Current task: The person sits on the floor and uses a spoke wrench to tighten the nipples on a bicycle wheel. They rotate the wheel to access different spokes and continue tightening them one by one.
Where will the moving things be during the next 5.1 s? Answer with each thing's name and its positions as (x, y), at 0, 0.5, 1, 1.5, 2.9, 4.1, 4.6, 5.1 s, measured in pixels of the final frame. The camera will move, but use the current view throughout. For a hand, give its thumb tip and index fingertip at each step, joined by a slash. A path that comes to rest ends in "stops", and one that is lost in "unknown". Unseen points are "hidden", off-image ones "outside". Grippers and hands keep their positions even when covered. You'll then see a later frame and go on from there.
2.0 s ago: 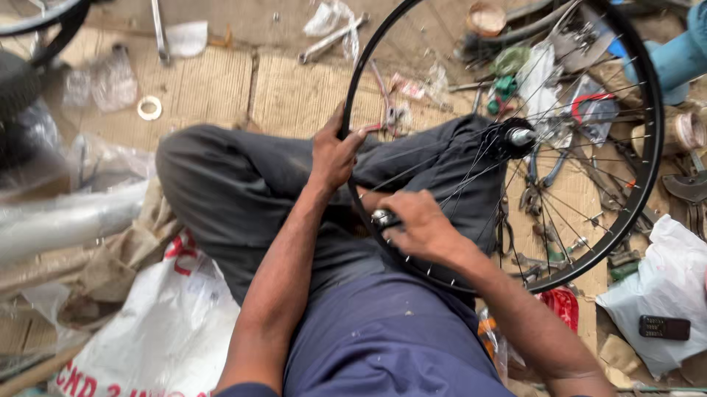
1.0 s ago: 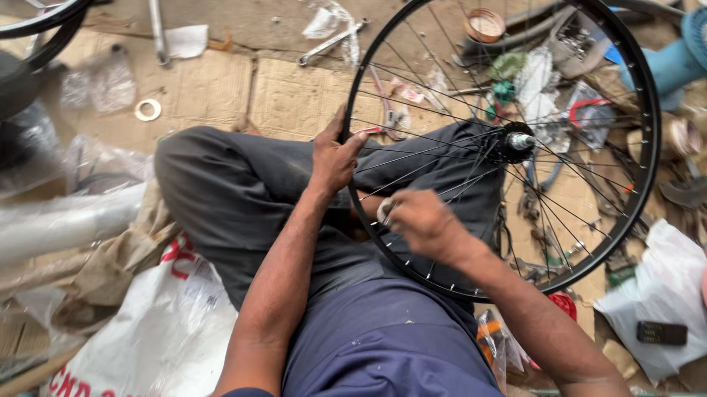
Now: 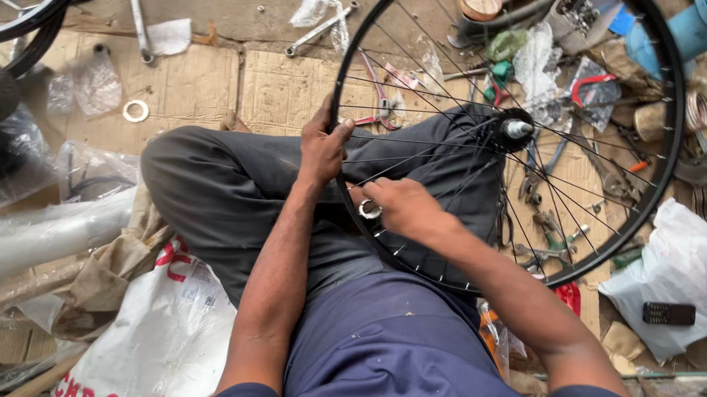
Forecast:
round silver spoke wrench: (370, 208) (368, 206) (370, 207) (370, 208) (368, 211) (369, 210) (374, 202) (374, 188)
right hand: (384, 205)/(369, 194) (372, 221)/(373, 211) (382, 222)/(368, 201) (377, 224)/(359, 202) (380, 210)/(366, 196) (378, 226)/(360, 203) (377, 211)/(382, 200) (374, 207)/(377, 193)

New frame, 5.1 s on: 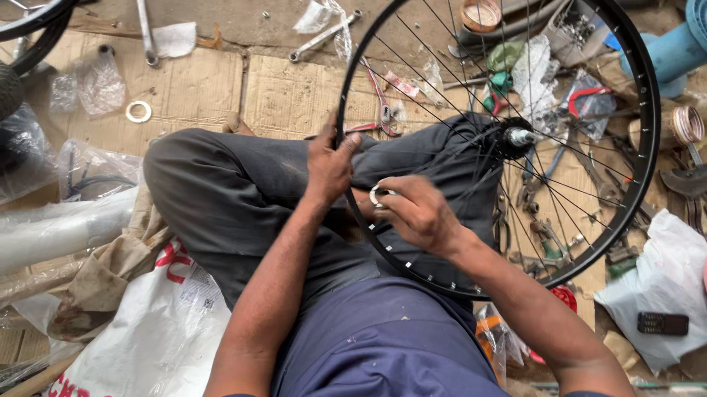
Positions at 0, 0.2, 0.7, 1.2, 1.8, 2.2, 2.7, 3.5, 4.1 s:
round silver spoke wrench: (380, 195) (376, 199) (378, 224) (376, 225) (378, 224) (382, 226) (378, 226) (380, 223) (366, 214)
right hand: (380, 214)/(383, 200) (391, 201)/(376, 194) (385, 216)/(384, 214) (380, 217)/(373, 212) (392, 235)/(383, 225) (393, 232)/(392, 219) (384, 217)/(376, 214) (386, 238)/(384, 229) (370, 227)/(367, 218)

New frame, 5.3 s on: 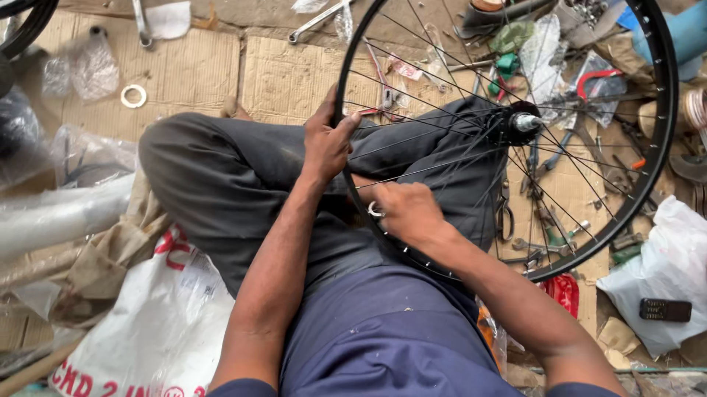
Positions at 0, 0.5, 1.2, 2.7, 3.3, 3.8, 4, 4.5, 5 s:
right hand: (383, 212)/(366, 196) (381, 217)/(378, 203) (384, 215)/(381, 202) (390, 203)/(383, 193) (383, 200)/(382, 193) (385, 201)/(382, 194) (384, 218)/(382, 208) (389, 220)/(386, 211) (389, 223)/(387, 213)

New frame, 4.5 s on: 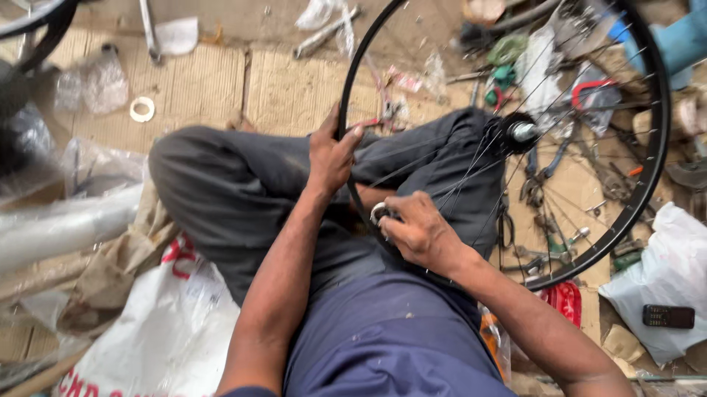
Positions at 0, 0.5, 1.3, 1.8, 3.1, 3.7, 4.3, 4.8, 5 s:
round silver spoke wrench: (381, 214) (384, 216) (370, 191) (377, 218) (386, 210) (380, 217) stops
right hand: (391, 233)/(388, 225) (391, 237)/(389, 226) (382, 197)/(372, 189) (387, 217)/(367, 209) (391, 216)/(379, 207) (390, 215)/(383, 207) (387, 236)/(378, 212) (389, 222)/(380, 213) (385, 230)/(379, 222)

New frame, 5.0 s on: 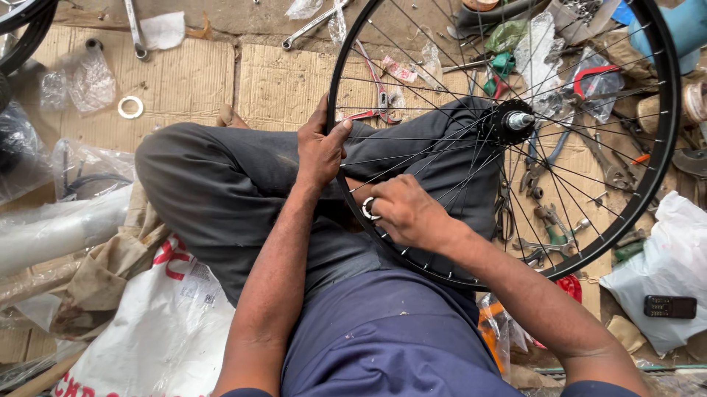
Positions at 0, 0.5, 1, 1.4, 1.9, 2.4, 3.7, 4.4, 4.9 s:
round silver spoke wrench: (371, 208) (359, 197) (373, 206) (372, 206) (373, 206) (374, 209) (369, 193) (382, 206) (381, 212)
left hand: (349, 123)/(332, 90) (353, 121)/(331, 88) (349, 117)/(333, 84) (352, 119)/(337, 88) (352, 119)/(338, 89) (350, 119)/(335, 87) (359, 121)/(340, 91) stops
right hand: (379, 219)/(373, 211) (366, 199)/(362, 189) (383, 217)/(374, 198) (383, 201)/(374, 194) (382, 203)/(376, 198) (378, 200)/(361, 190) (373, 194)/(367, 187) (390, 217)/(384, 198) (387, 225)/(385, 209)

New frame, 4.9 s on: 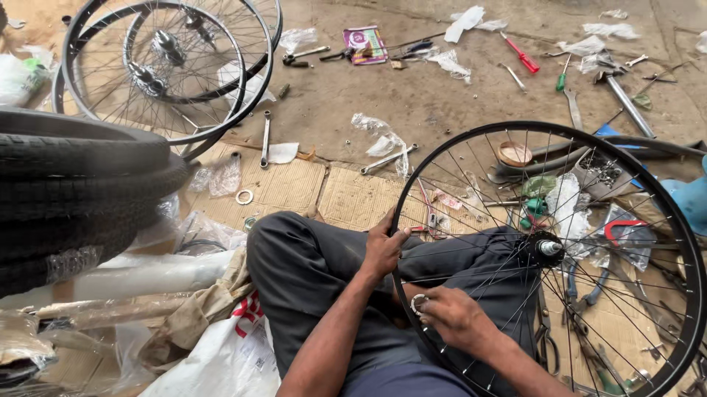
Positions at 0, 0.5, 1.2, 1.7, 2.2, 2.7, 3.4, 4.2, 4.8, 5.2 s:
black spoked bicycle wheel: (545, 249) (548, 246) (542, 239) stops
round silver spoke wrench: (420, 304) (423, 303) (413, 295) (411, 287) (412, 288) (413, 290) (413, 295) (414, 290) (410, 278) (417, 296)
right hand: (424, 318)/(424, 302) (425, 317)/(427, 307) (415, 304)/(407, 278) (411, 291)/(403, 274) (411, 288)/(402, 273) (418, 299)/(412, 281) (420, 293)/(412, 282) (419, 305)/(419, 292) (411, 288)/(407, 277) (426, 301)/(420, 290)

